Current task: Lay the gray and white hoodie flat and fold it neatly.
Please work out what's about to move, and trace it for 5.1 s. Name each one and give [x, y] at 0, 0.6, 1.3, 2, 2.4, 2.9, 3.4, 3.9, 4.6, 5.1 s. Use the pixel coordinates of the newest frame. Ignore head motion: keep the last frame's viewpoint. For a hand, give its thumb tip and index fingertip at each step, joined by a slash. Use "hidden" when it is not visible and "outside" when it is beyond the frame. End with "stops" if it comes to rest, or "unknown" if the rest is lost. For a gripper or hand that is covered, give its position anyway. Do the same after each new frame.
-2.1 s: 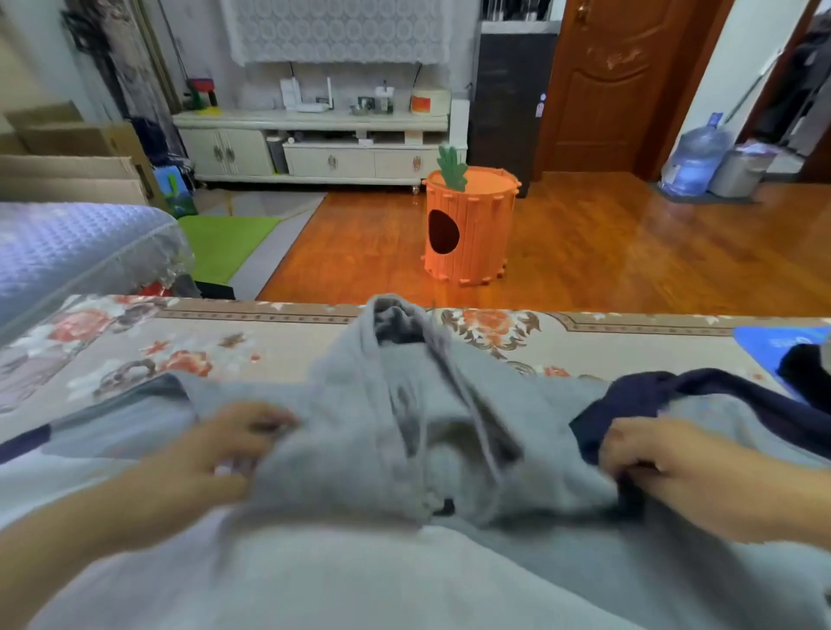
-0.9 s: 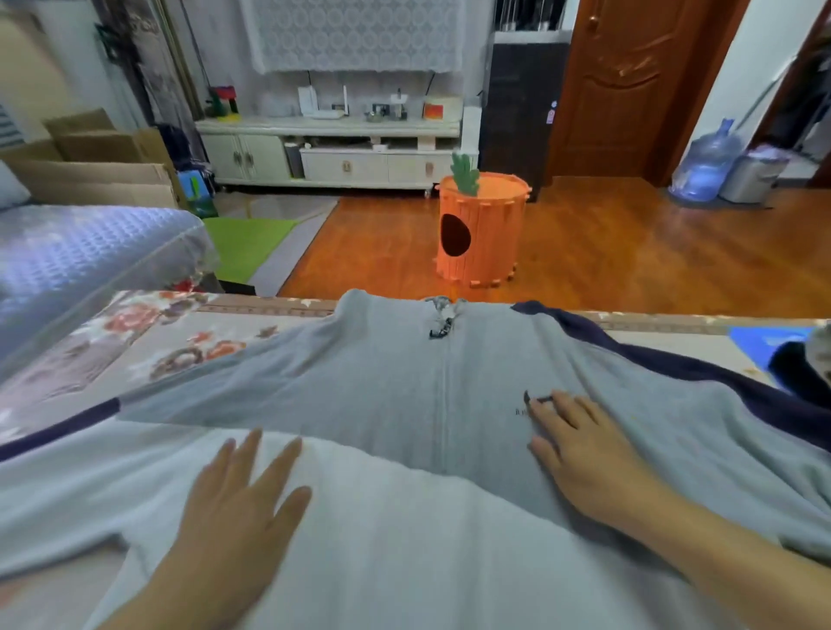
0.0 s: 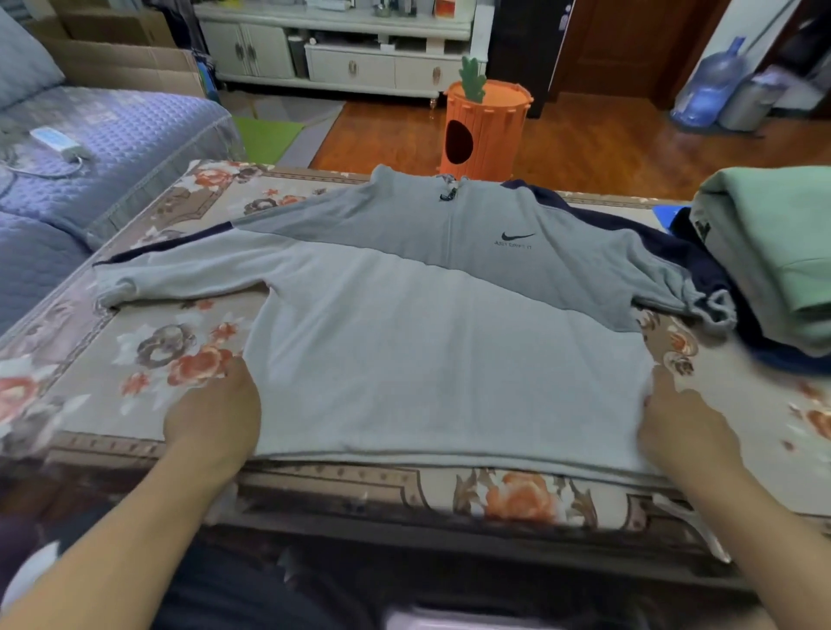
gray and white hoodie with navy trim: [448, 312] [439, 317] [412, 311] [419, 308] [419, 308] [438, 308] [439, 304] [439, 308] [439, 302] [436, 300]
left hand: [231, 392]/[228, 364] [300, 325]/[297, 303] [116, 281]/[74, 297] [354, 230]/[351, 220] [358, 233]/[349, 228] stops
right hand: [658, 407]/[664, 369] [535, 325]/[534, 305] [291, 280]/[292, 256] [387, 232]/[383, 229] [518, 188]/[524, 188] [456, 178]/[452, 176] [455, 211]/[441, 212] [430, 189]/[427, 185] [514, 215]/[478, 231] [437, 183]/[448, 199]

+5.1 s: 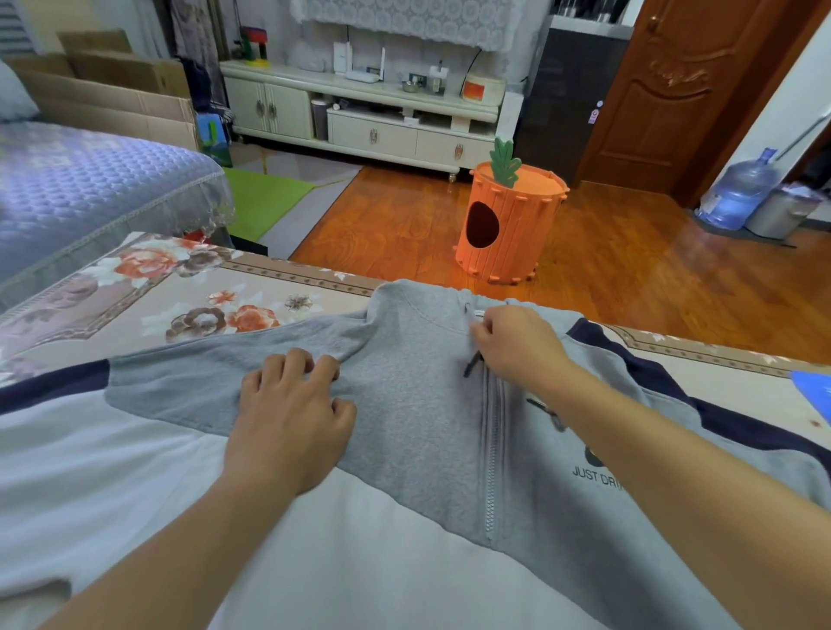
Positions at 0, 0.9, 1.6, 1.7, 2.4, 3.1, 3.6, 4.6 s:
gray and white hoodie with navy trim: [467, 546] [472, 471] [482, 571] [491, 590] [483, 586] [499, 567] [488, 543] [478, 560]
left hand: [337, 396]/[331, 379] [423, 277]/[391, 283] [351, 382]/[372, 383] [352, 366]/[376, 359] [378, 372]/[386, 341] [499, 291]/[496, 308] [422, 326]/[434, 329] [366, 394]/[370, 397]
right hand: [478, 319]/[495, 348] [557, 298]/[564, 318] [647, 407]/[627, 405] [666, 401]/[640, 392] [633, 397]/[610, 352] [566, 252]/[552, 260] [611, 296]/[579, 261] [644, 459]/[628, 442]

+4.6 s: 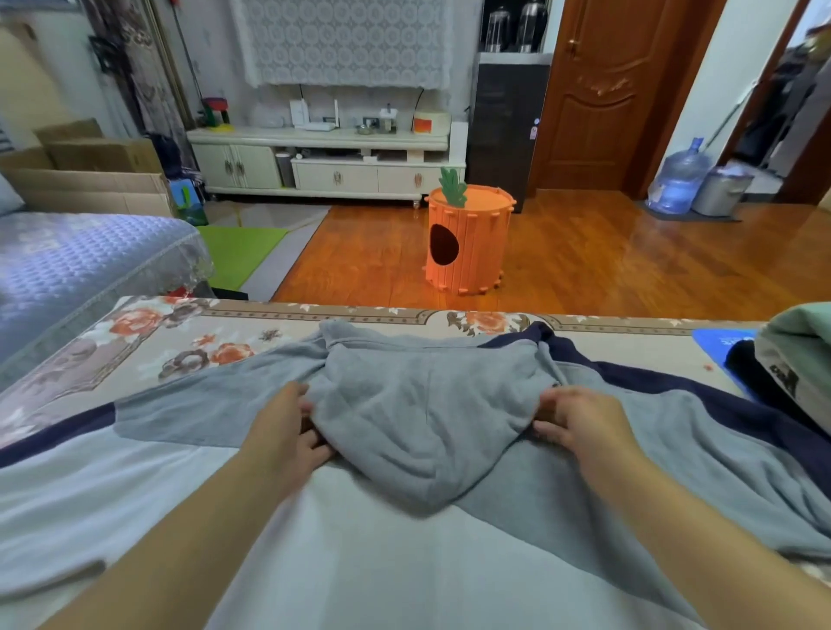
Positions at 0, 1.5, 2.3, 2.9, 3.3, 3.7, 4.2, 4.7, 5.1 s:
gray and white hoodie with navy trim: [422, 507] [431, 529] [454, 561] [460, 563] [462, 565] [449, 561] [427, 545] [407, 522] [405, 522]
left hand: [323, 394]/[327, 396] [452, 448]/[405, 471] [518, 485]/[498, 426] [475, 503]/[466, 451] [478, 504]/[468, 450] [476, 504]/[469, 450] [450, 514]/[462, 504] [518, 512]/[507, 504] [629, 583]/[580, 498]
right hand: [550, 412]/[535, 400] [525, 388]/[519, 357] [810, 553]/[794, 528] outside outside outside outside/[532, 593] [665, 563]/[651, 503] [603, 460]/[595, 412]

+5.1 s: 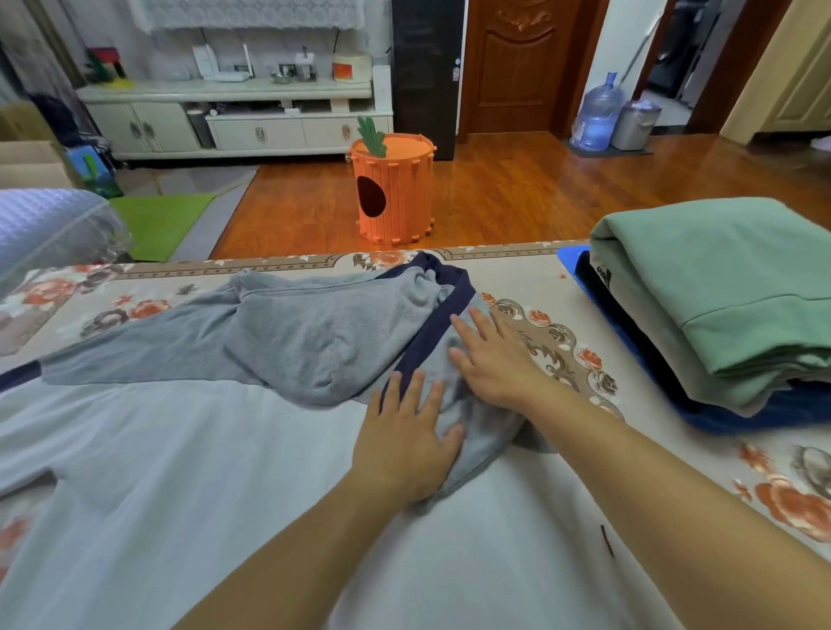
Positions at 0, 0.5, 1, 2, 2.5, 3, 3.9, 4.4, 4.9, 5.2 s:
gray and white hoodie with navy trim: [331, 429] [331, 429] [344, 420] [339, 424] [328, 463] [333, 459] [331, 457] [352, 444] [339, 436] [343, 393]
left hand: [461, 423]/[440, 377] [391, 471]/[392, 426] outside outside [188, 485]/[193, 440] [31, 481]/[54, 462] [277, 430]/[301, 392] [276, 416]/[283, 373] [100, 413]/[87, 422] [278, 297]/[264, 282]
right hand: [454, 347]/[455, 315] [436, 357]/[445, 331] [146, 447]/[170, 408] [174, 446]/[179, 416] [270, 426]/[261, 425] [299, 417]/[292, 400] [376, 315]/[384, 320] [313, 295]/[331, 283] [339, 292]/[354, 274] [494, 295]/[520, 289]

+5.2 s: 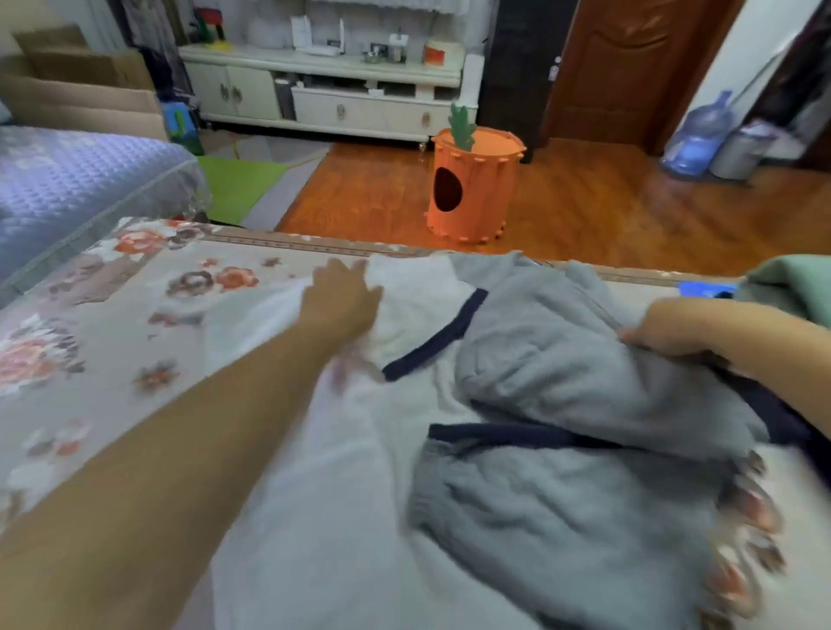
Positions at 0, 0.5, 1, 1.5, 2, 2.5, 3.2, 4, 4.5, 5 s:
gray and white hoodie with navy trim: [435, 409] [502, 467] [524, 510] [500, 513] [498, 511] [487, 471] [478, 513] [467, 491] [471, 502] [468, 488]
left hand: [374, 288]/[359, 268] [263, 570]/[224, 557] [173, 588]/[151, 522] outside outside [449, 466]/[438, 454] outside outside [181, 568]/[226, 464] outside
right hand: [622, 327]/[650, 324] [714, 442]/[744, 442] [764, 512]/[760, 467] outside/[685, 581] outside/[680, 629] [547, 488]/[546, 436] outside outside outside outside

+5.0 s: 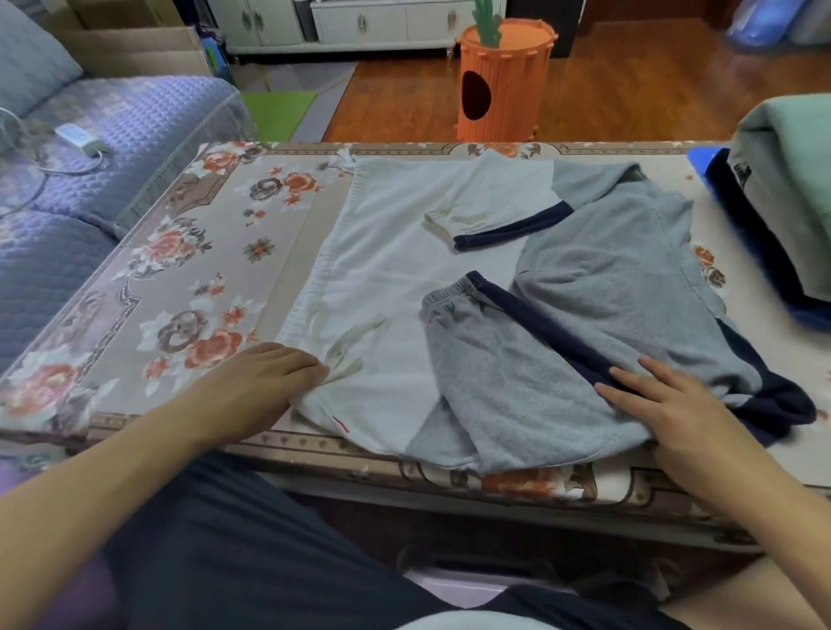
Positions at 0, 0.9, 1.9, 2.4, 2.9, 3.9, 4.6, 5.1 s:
gray and white hoodie with navy trim: [480, 292] [495, 301] [496, 305] [496, 305] [496, 305] [496, 305] [495, 301] [493, 290]
left hand: [280, 406]/[325, 377] [360, 330]/[369, 293] [385, 339]/[373, 299] [395, 338]/[380, 301] [348, 181]/[359, 173] [346, 172]/[345, 167] [350, 200]/[343, 193] [329, 201]/[326, 187]
right hand: [675, 452]/[605, 394] [653, 334]/[658, 334] [582, 319]/[592, 281] [565, 308]/[579, 282] [502, 208]/[506, 191] stops

